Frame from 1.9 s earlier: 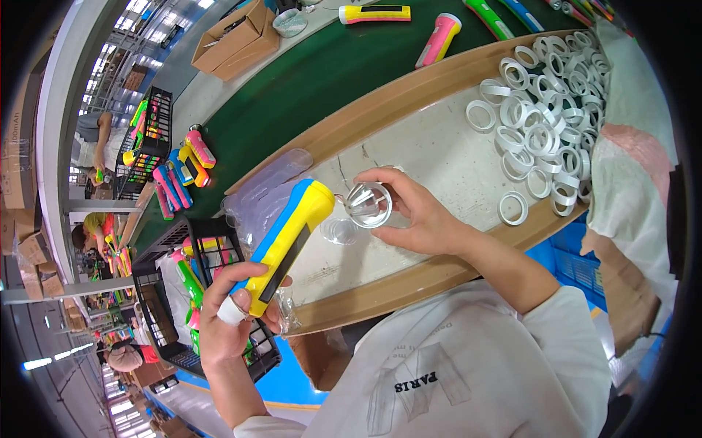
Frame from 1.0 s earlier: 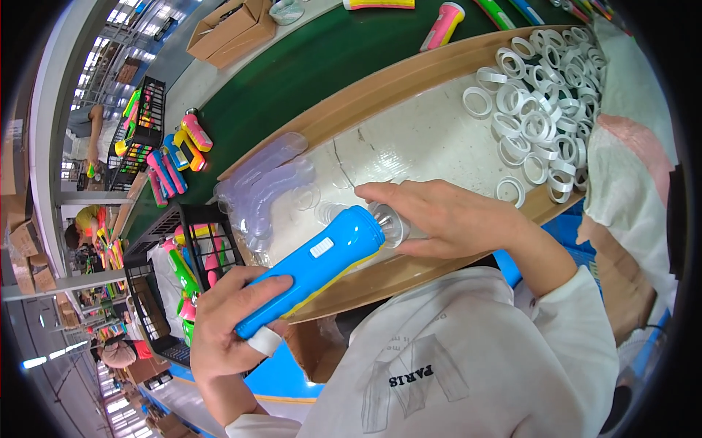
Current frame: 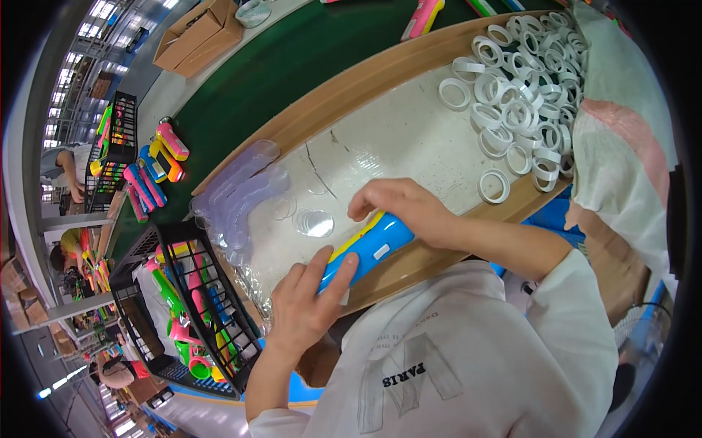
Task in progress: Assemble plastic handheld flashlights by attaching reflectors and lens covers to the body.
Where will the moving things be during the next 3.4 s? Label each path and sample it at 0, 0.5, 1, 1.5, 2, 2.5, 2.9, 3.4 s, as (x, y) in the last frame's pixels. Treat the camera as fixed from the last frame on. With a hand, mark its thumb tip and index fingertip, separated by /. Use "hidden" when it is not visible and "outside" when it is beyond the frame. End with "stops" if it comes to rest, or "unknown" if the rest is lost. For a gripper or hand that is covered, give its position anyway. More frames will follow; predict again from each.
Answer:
blue and yellow flashlight: (365, 249) (364, 294) (366, 217) (351, 237) (377, 236) (381, 221) (369, 222) (374, 249)
white plastic lens ring: (397, 219) (401, 201) (404, 185) (393, 192) (408, 192) (420, 191) (408, 180) (378, 193)
left hand: (335, 288)/(349, 258) (346, 329)/(353, 288) (338, 268)/(350, 229) (342, 285)/(336, 239) (350, 268)/(357, 226) (340, 268)/(357, 230) (357, 261)/(344, 222) (366, 276)/(363, 246)
right hand: (373, 207)/(356, 212) (412, 271)/(379, 277) (384, 160)/(364, 180) (397, 182)/(366, 189) (409, 171)/(385, 181) (391, 170)/(380, 194) (389, 151)/(369, 183) (387, 182)/(360, 170)

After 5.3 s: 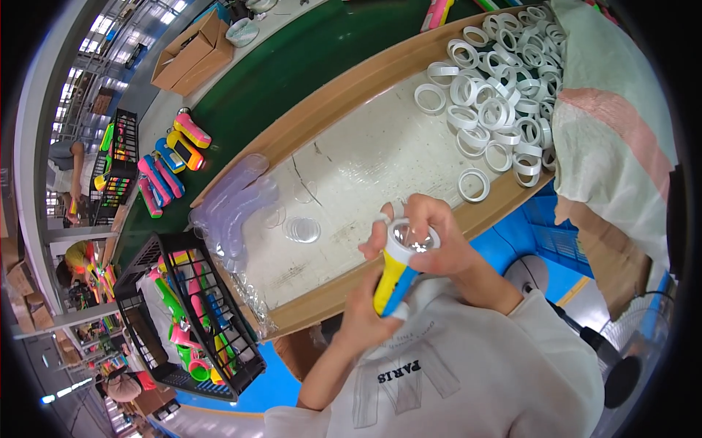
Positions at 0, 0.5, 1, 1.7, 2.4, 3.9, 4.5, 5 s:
blue and yellow flashlight: (397, 276) (371, 257) (302, 110) (379, 268) (357, 201) outside stops
pink and yellow flashlight: (192, 130) (192, 130) (192, 130) (192, 130) (192, 130) (183, 114) (209, 234) (221, 239)
white plastic lens ring: (412, 238) (374, 201) (317, 75) (384, 202) (364, 160) outside stops
white plastic lens ring: (430, 99) (430, 99) (423, 103) (409, 109) (409, 109) (308, 156) (313, 166) (307, 195)
left hand: (414, 309)/(404, 277) (387, 288)/(384, 254) (308, 144)/(281, 114) (388, 307)/(398, 262) (375, 234)/(346, 208) (213, 127)/(206, 122) (193, 296)/(192, 257) (215, 288)/(211, 248)
right hand: (422, 254)/(417, 231) (387, 179)/(369, 182) (426, 135)/(433, 115) (397, 207)/(373, 188) (378, 132)/(375, 130) (327, 183)/(307, 136) (327, 190)/(310, 135) (324, 216)/(310, 172)

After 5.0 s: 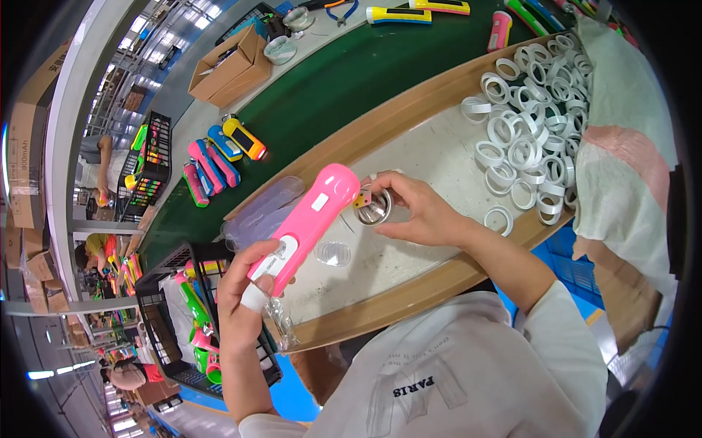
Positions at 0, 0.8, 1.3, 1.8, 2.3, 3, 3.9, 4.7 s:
pink and yellow flashlight: (304, 228) (347, 288) (372, 261) (371, 277) (400, 238) (393, 264) (400, 272) (368, 231)
white plastic lens ring: (373, 205) (401, 246) (412, 237) (418, 254) (411, 233) (403, 211) (406, 230) (378, 183)
left hand: (271, 282)/(270, 243) (305, 335)/(317, 285) (348, 298)/(360, 261) (357, 307)/(359, 260) (372, 275)/(377, 234) (382, 285)/(399, 267) (419, 301)/(401, 284) (369, 246)/(370, 234)
right hand: (382, 229)/(373, 186) (398, 285)/(366, 229) (389, 221)/(370, 221) (406, 239)/(388, 232) (408, 194)/(400, 218) (415, 193)/(390, 193) (390, 243)/(389, 222) (424, 171)/(421, 158)

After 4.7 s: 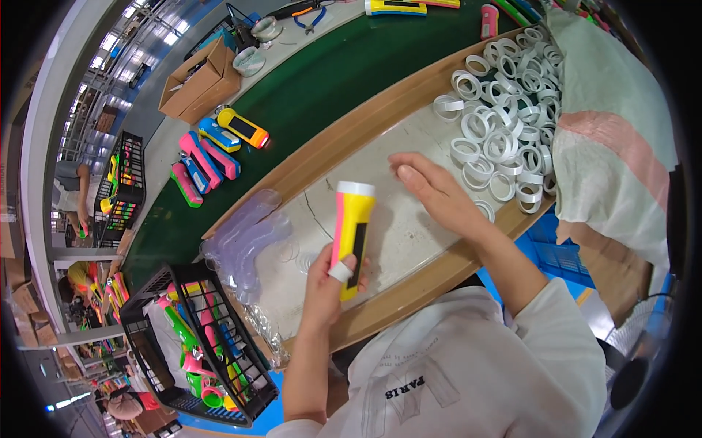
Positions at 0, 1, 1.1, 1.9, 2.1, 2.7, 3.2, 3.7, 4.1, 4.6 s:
pink and yellow flashlight: (351, 239) (328, 89) stops
pink and yellow flashlight: (244, 128) (244, 128) (244, 128) (254, 104) (254, 155) (332, 253) (332, 261) (343, 270) (348, 357) (341, 286)
white plastic lens ring: (356, 189) (319, 63) stops
white plastic lens ring: (449, 106) (362, 190) (360, 193) (366, 171) (367, 170) (355, 182) (361, 190) (360, 202) (359, 212) (358, 228)
clear plastic lens disc: hidden (300, 268) (300, 267) (367, 179) (367, 176) hidden hidden hidden hidden (360, 221)
left hand: (353, 254)/(352, 242) (300, 247)/(303, 227) (304, 238)/(305, 218) (257, 139)/(262, 133) (234, 218)/(246, 202) (315, 332)/(323, 297) (318, 322)/(302, 269) (335, 310)/(331, 271) (347, 359)/(345, 317) (312, 302)/(352, 286)
right hand: (402, 174)/(398, 161) (369, 157)/(370, 194) (367, 159)/(365, 197) (379, 148)/(366, 178) (379, 146)/(359, 173) (363, 153)/(334, 171) (350, 178)/(336, 189) (359, 215)/(335, 221) (372, 302)/(351, 285) (379, 203)/(343, 203)

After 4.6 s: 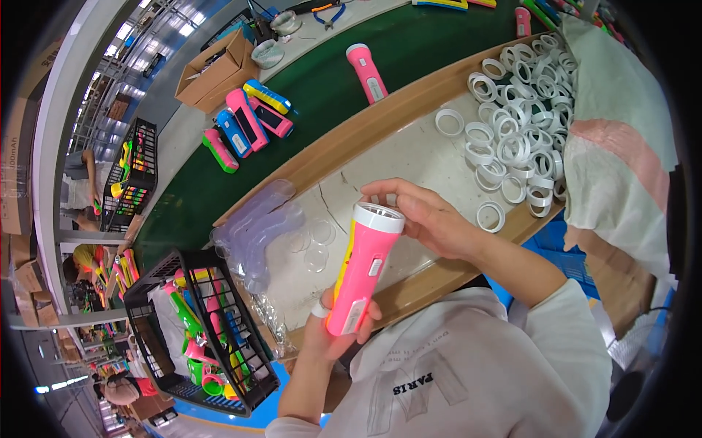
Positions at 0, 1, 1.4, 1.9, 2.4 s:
pink and yellow flashlight: (362, 270) (394, 279) (392, 240) (403, 246) (352, 100)
white plastic lens ring: (380, 216) (402, 237) (396, 204) (416, 215) (354, 63)
clear plastic lens disc: (380, 210) (402, 233) (409, 224) (418, 213) hidden
left hand: (326, 290)/(366, 277) (414, 316)/(405, 289) (408, 284)/(394, 257) (405, 287)/(389, 257) (349, 119)/(327, 103)
right hand: (400, 194)/(363, 193) (403, 243)/(404, 228) (390, 201)/(394, 194) (410, 229)/(418, 216) (437, 147)/(448, 127)

